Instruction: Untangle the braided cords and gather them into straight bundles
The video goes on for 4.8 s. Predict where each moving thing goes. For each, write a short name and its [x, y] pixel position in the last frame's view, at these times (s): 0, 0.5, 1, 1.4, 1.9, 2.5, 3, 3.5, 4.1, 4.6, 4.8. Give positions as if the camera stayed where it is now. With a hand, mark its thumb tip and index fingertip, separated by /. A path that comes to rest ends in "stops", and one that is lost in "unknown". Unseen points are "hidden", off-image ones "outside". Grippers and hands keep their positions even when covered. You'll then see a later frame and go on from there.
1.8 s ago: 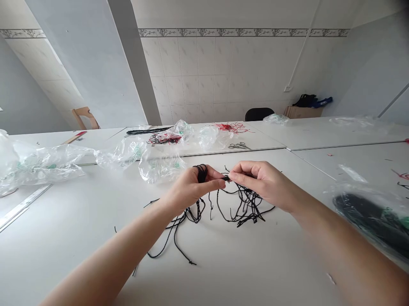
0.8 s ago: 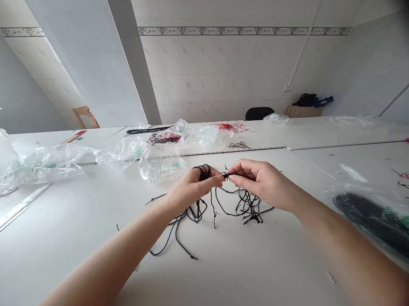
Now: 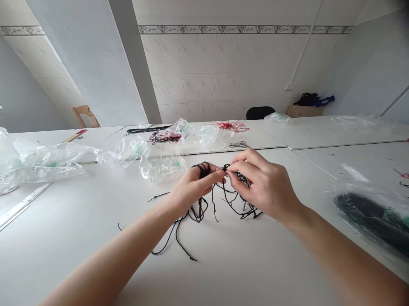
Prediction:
bundle of black braided cords: [197, 207] [197, 207] [196, 208] [192, 204] [192, 205] [197, 206] [187, 194] [191, 197] [199, 205] [186, 194] [178, 189]
black braided cord: [226, 169] [225, 170] [225, 170] [223, 171] [222, 174] [227, 173] [253, 162] [269, 149] [226, 175] [206, 185] [203, 176]
left hand: [225, 170]/[221, 182] [226, 172]/[219, 181] [226, 174]/[220, 182] [220, 169]/[217, 174] [217, 175]/[216, 180] [224, 172]/[220, 183] [194, 148]/[194, 161] [205, 157]/[203, 169] [227, 175]/[221, 180] [205, 155]/[201, 161] [183, 137]/[176, 144]
right hand: [233, 171]/[232, 176] [233, 170]/[232, 174] [234, 170]/[234, 176] [233, 171]/[231, 177] [231, 174]/[231, 178] [232, 175]/[234, 182] [263, 163]/[262, 165] [281, 134]/[282, 133] [253, 153]/[248, 151] [224, 205]/[221, 202] [235, 193]/[237, 196]

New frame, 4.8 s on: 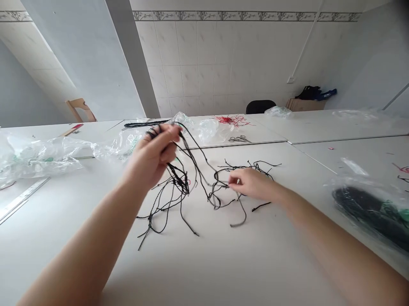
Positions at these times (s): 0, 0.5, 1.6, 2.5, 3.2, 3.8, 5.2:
bundle of black braided cords: [175, 183] [125, 174] [190, 193] [197, 198] stops
black braided cord: [201, 170] [136, 148] [209, 184] hidden hidden hidden hidden
black braided cord: hidden [257, 163] [238, 167] [226, 171] stops
left hand: [180, 129]/[173, 137] [96, 97]/[93, 108] [213, 158]/[208, 164] [224, 167]/[215, 174] [224, 172]/[217, 174] [223, 167]/[220, 178] [224, 172]/[220, 173]
right hand: [233, 187]/[235, 190] [260, 164]/[263, 168] [242, 168]/[247, 167] [229, 173]/[229, 178] [228, 172]/[231, 179] [234, 170]/[233, 175] [230, 169]/[238, 179]

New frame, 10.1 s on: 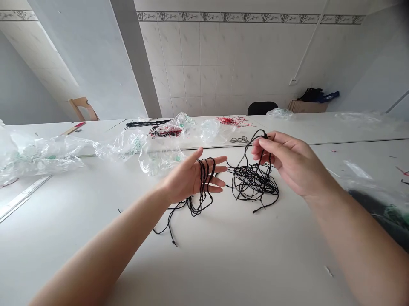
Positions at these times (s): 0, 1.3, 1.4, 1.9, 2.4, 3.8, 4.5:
bundle of black braided cords: [202, 189] [212, 190] [213, 192] [218, 193] stops
black braided cord: [259, 138] [236, 170] [233, 170] [240, 166] stops
left hand: [203, 147]/[228, 160] [215, 168]/[234, 163] [214, 168]/[231, 163] [217, 164]/[232, 168] [220, 166]/[233, 167] [221, 163]/[232, 169] [215, 164]/[231, 165]
right hand: [259, 141]/[255, 150] [212, 177]/[226, 169] [211, 182]/[224, 169] [216, 176]/[234, 165] [216, 174]/[233, 166] [215, 174]/[232, 166] [220, 169]/[231, 165]

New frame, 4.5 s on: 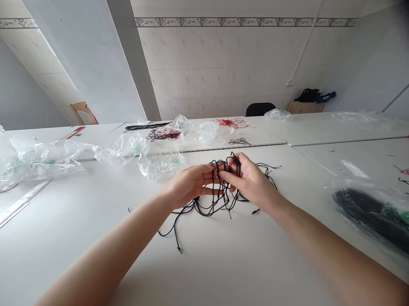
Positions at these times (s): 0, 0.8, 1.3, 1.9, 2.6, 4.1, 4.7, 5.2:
left hand: [214, 166]/[229, 167] [215, 178]/[231, 170] [214, 178]/[231, 169] [214, 177]/[231, 168] [220, 167]/[229, 174] [216, 162]/[227, 160] [215, 163]/[226, 165] [218, 167]/[227, 167]
right hand: [219, 171]/[229, 167] [220, 173]/[229, 168] [220, 173]/[229, 168] [219, 174]/[229, 168] [219, 176]/[226, 170] [217, 173]/[225, 166] [216, 177]/[221, 167] [215, 178]/[221, 167]

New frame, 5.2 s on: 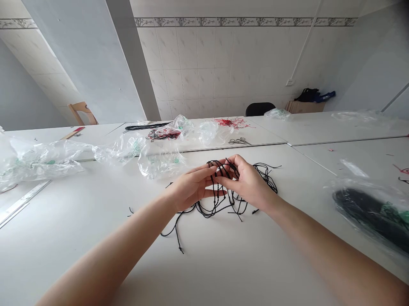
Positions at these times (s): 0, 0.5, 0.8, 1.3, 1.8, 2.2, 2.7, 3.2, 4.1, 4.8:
bundle of black braided cords: [214, 194] [214, 194] [213, 194] [212, 192] [212, 192] [211, 192] [211, 192] [209, 191] [217, 204] [195, 188]
black braided cord: [235, 172] [235, 172] [234, 172] [237, 170] [235, 171] [236, 172] [234, 173] [229, 170] [268, 143] [262, 141]
left hand: [218, 167]/[227, 167] [217, 164]/[228, 167] [217, 165]/[226, 167] [213, 162]/[224, 158] [216, 165]/[225, 161] [214, 164]/[224, 159] [216, 165]/[226, 160] [211, 162]/[221, 160] [233, 183]/[233, 187] [195, 151]/[197, 145]
right hand: [215, 178]/[220, 167] [215, 178]/[222, 168] [215, 178]/[221, 167] [221, 173]/[228, 167] [218, 175]/[225, 167] [219, 174]/[230, 167] [217, 175]/[230, 168] [234, 153]/[236, 156] [272, 130]/[261, 128] [271, 131]/[274, 124]

